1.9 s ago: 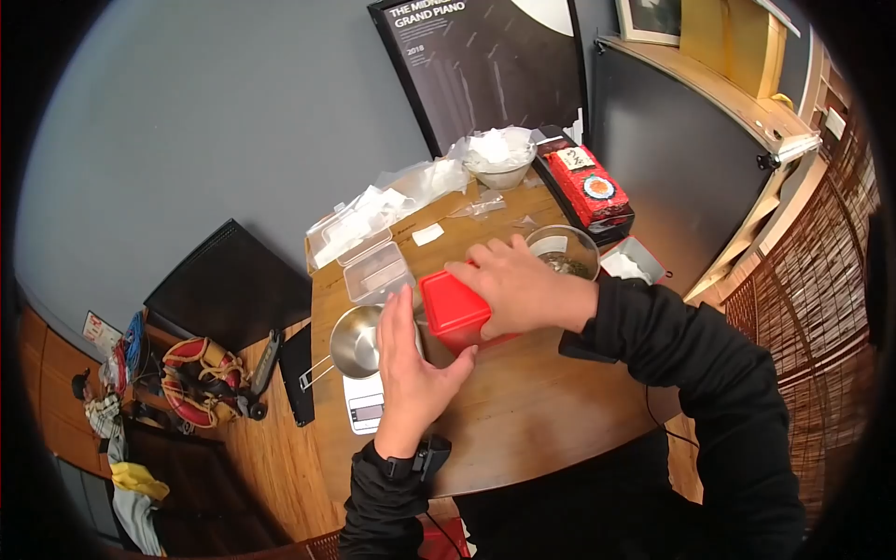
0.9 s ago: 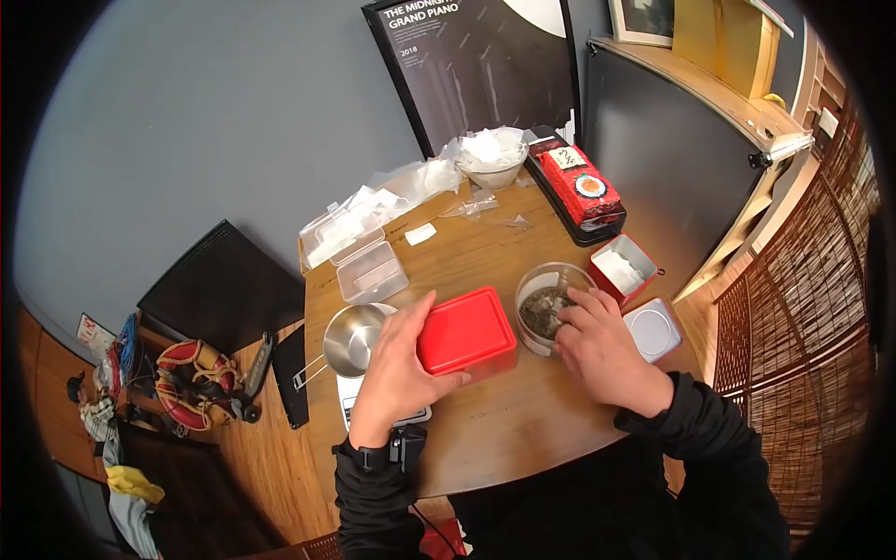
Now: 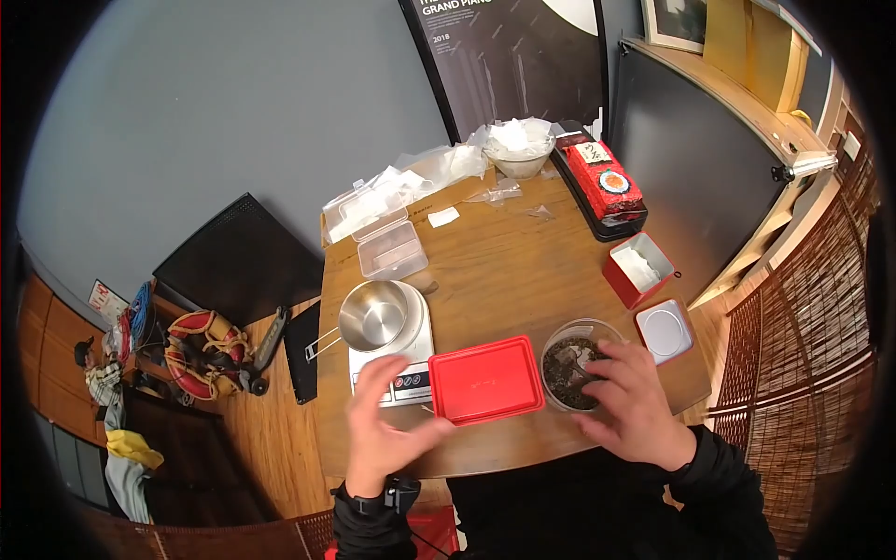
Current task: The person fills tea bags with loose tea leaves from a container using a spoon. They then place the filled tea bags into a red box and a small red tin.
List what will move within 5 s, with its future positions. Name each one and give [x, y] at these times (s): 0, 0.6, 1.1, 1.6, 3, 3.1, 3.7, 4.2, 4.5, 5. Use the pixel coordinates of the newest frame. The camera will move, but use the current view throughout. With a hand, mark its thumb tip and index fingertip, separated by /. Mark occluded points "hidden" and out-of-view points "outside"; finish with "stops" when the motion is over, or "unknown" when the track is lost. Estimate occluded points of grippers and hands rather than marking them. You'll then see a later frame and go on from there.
large red tin box: [484, 382] [484, 382] [484, 382] [484, 382] [484, 382] [484, 382] [484, 382] [484, 382] [493, 387] [444, 366]
red rectangular box lid: [486, 379] [486, 379] [486, 379] [486, 379] [486, 379] [486, 379] [486, 379] [486, 379] [494, 384] [432, 358]
clear round container of tea leaves: [581, 365] [580, 364] [580, 364] [592, 368] [567, 308] [565, 306] [553, 305] [553, 304] [555, 304] [548, 310]
metal spoon: [581, 367] [594, 379] [594, 379] [592, 372] [570, 319] [567, 317] [556, 318] stops
white kitchen scale: [391, 350] [393, 351] [424, 342] [462, 297] [488, 241] [488, 242] [484, 242] stops
steel cup with wire handle: [374, 315] [378, 315] [416, 304] [457, 262] [480, 204] [479, 204] [473, 206] stops
left hand: [451, 419]/[409, 360] [390, 387]/[357, 358] [398, 375]/[382, 334] [429, 332]/[423, 305] [494, 288]/[462, 258] [493, 288]/[461, 261] [488, 288]/[457, 265] [442, 310]/[434, 290] [478, 436]/[458, 333] [440, 408]/[396, 328]
right hand: [582, 418]/[591, 394] [600, 356]/[601, 319] [593, 349]/[592, 313] [605, 403]/[622, 327] [566, 356]/[599, 282] [562, 352]/[595, 279] [551, 351]/[582, 276] [553, 352]/[582, 278] [556, 354]/[583, 277] [634, 362]/[658, 320]

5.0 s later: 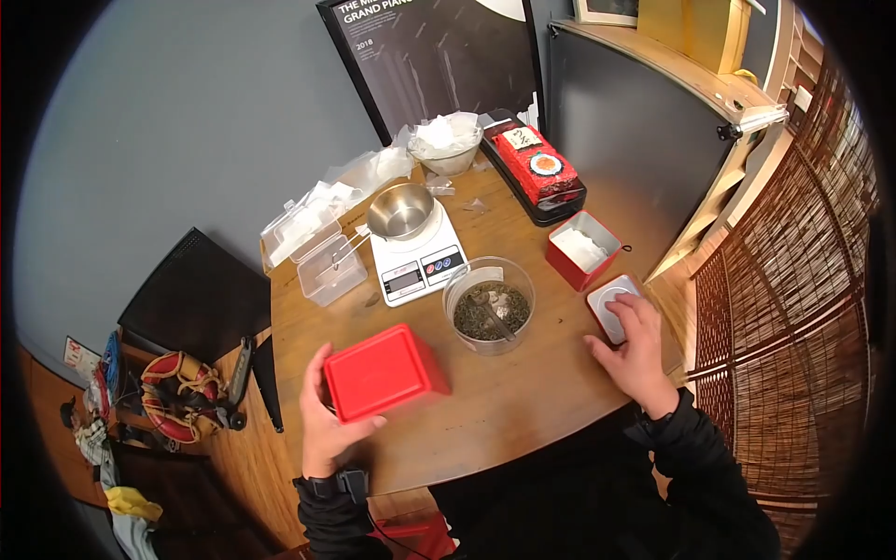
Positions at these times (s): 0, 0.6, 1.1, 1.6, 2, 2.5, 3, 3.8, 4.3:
large red tin box: [392, 378] [372, 361] [372, 360] [371, 358] [371, 358] [371, 358] [371, 358] [362, 360] [355, 386]
red rectangular box lid: [375, 372] [350, 354] [337, 360] [312, 361] [273, 344] [288, 344] stops
left hand: [389, 422]/[336, 347] [354, 395]/[308, 334] [355, 397]/[305, 330] [338, 392]/[312, 338] [249, 335]/[277, 340] [276, 333]/[288, 358] [265, 364]/[269, 346] [366, 398]/[298, 331] [339, 361]/[328, 344]
right hand: [590, 346]/[608, 300] [598, 330]/[623, 283] [518, 356]/[528, 283] [504, 352]/[527, 270] [508, 349]/[533, 266] [510, 353]/[529, 269] [505, 352]/[529, 266] [491, 356]/[517, 269] [490, 357]/[514, 273]

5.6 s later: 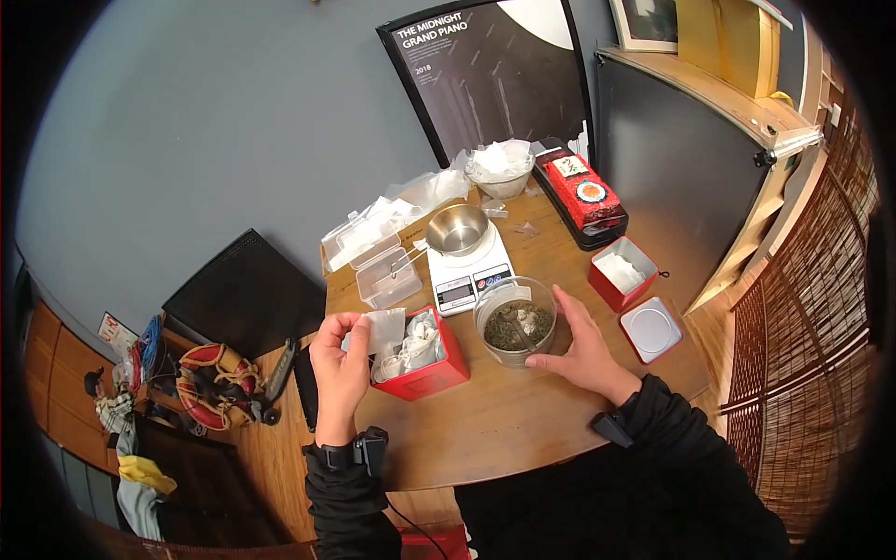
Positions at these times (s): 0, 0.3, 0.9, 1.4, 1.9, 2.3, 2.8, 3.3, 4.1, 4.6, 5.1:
metal spoon: [528, 332] [528, 332] [529, 326] [536, 313] stops
white filled tea bag: [384, 330] [377, 326] [378, 329] [392, 337] [444, 342] [478, 353] [491, 333] [491, 334] [507, 326] [513, 322] [510, 314]
left hand: [362, 319]/[363, 324] [352, 317]/[356, 321] [349, 318]/[352, 320] [363, 322]/[365, 323] [423, 327]/[422, 328] [471, 337]/[473, 327] [482, 366]/[478, 348] [482, 363]/[470, 338] [515, 346]/[489, 303] [517, 342]/[502, 295] [520, 339]/[494, 290]
right hand: [532, 363]/[556, 287] [525, 365]/[527, 320] [540, 331]/[546, 313] [556, 301]/[558, 297] [536, 324]/[539, 299] [497, 361]/[491, 349] [506, 345]/[498, 341] [504, 345]/[494, 352] [519, 333]/[506, 346] [523, 327]/[519, 340] [527, 319]/[524, 335]

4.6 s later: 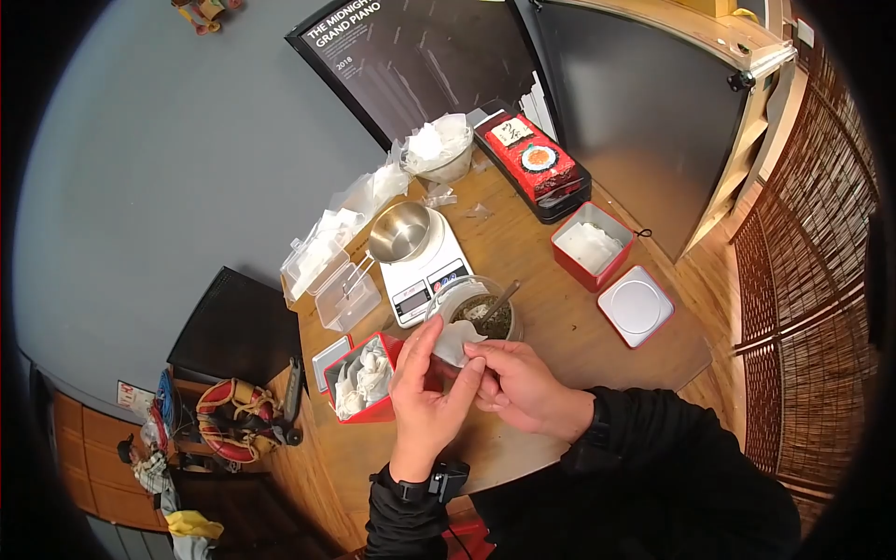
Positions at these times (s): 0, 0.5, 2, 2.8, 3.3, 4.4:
white filled tea bag: [458, 343] [452, 336] [462, 361] [454, 364] [457, 364] [594, 239]
left hand: [468, 363]/[438, 318] [469, 361]/[428, 312] [480, 392]/[413, 334] [439, 384]/[416, 352] [444, 382]/[412, 351] [494, 394]/[477, 369]
right hand: [472, 344]/[469, 361] [474, 337]/[471, 357] [484, 354]/[482, 375] [467, 380]/[470, 400] [473, 375]/[473, 395] [608, 239]/[610, 255]

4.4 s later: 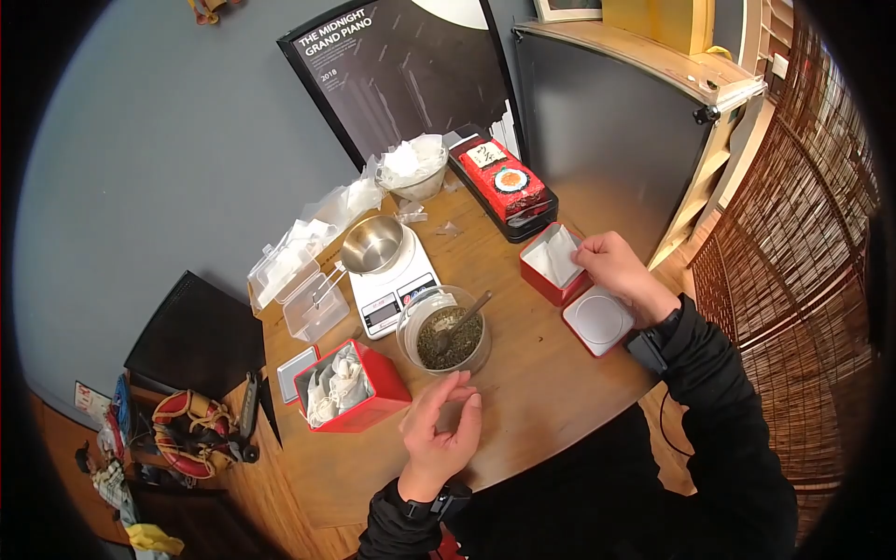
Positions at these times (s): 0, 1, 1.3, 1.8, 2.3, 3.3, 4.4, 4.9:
white filled tea bag: hidden hidden hidden hidden hidden [315, 391] [410, 393] [438, 363]
left hand: [469, 397]/[454, 372] [470, 393]/[456, 369] [468, 392]/[455, 371] [457, 397]/[444, 377] [330, 404]/[311, 389] [286, 387]/[290, 389] [432, 435]/[371, 380] [443, 397]/[420, 365]
right hand: [574, 256]/[576, 271] [571, 268]/[574, 256] [549, 306]/[565, 272] [547, 305]/[563, 276] [559, 290]/[567, 263] [468, 392]/[463, 381] [435, 388]/[426, 383] [457, 347]/[451, 353]

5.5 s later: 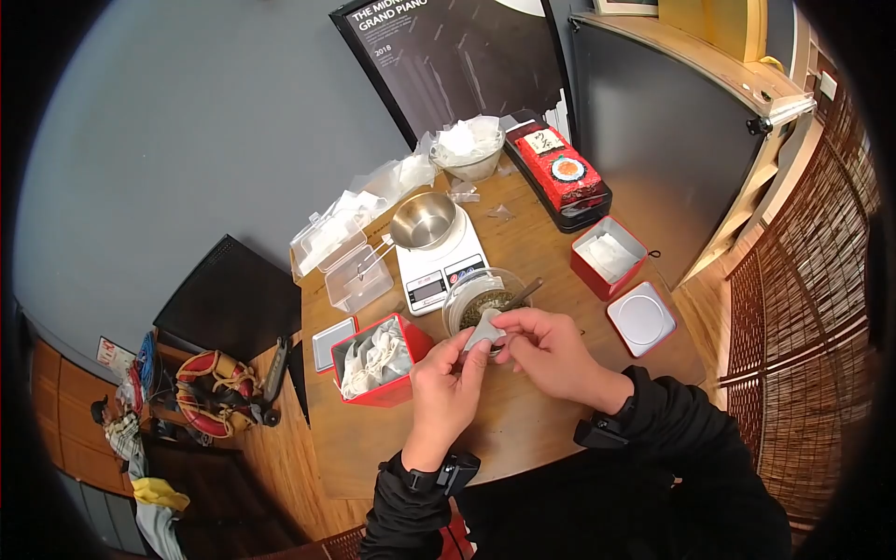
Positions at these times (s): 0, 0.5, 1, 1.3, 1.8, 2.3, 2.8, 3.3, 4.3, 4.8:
white filled tea bag: [486, 332] [479, 324] [482, 312] [483, 315] [494, 320] [481, 360] [481, 370] [484, 349] [495, 346] [623, 231]
left hand: [484, 346]/[475, 332] [469, 337]/[467, 321] [463, 327]/[464, 318] [466, 330]/[465, 321] [472, 332]/[476, 325] [485, 376]/[443, 333] [505, 392]/[463, 339] [495, 389]/[447, 338] [488, 390]/[441, 340] [492, 392]/[454, 346]
right hand: [504, 338]/[492, 322] [505, 320]/[496, 310] [505, 306]/[498, 297] [505, 308]/[501, 301] [514, 315]/[501, 306] [516, 365]/[508, 357] [515, 384]/[502, 376] [515, 357]/[507, 349] [518, 331]/[512, 329] [642, 234]/[641, 230]

